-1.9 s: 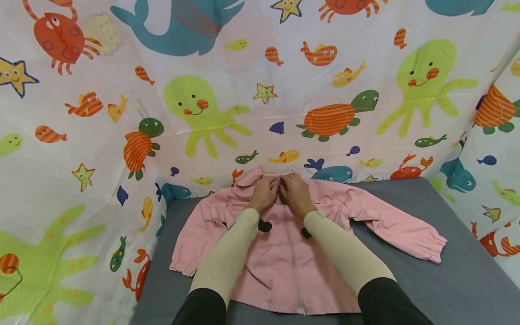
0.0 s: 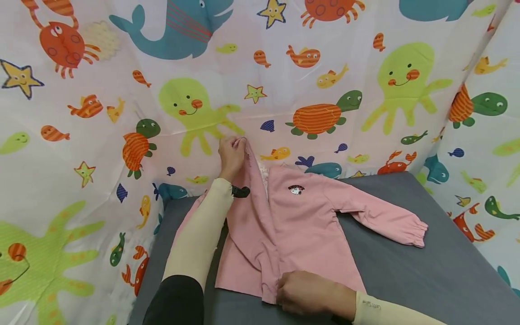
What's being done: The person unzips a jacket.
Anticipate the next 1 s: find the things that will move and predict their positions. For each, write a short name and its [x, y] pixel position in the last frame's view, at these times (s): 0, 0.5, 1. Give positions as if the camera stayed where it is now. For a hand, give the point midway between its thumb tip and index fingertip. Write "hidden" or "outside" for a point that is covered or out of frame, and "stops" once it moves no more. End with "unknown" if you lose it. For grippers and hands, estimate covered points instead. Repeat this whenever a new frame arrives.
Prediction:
left hand: [247, 141] [240, 157] [250, 183]
right hand: [285, 301] [291, 249] [291, 239]

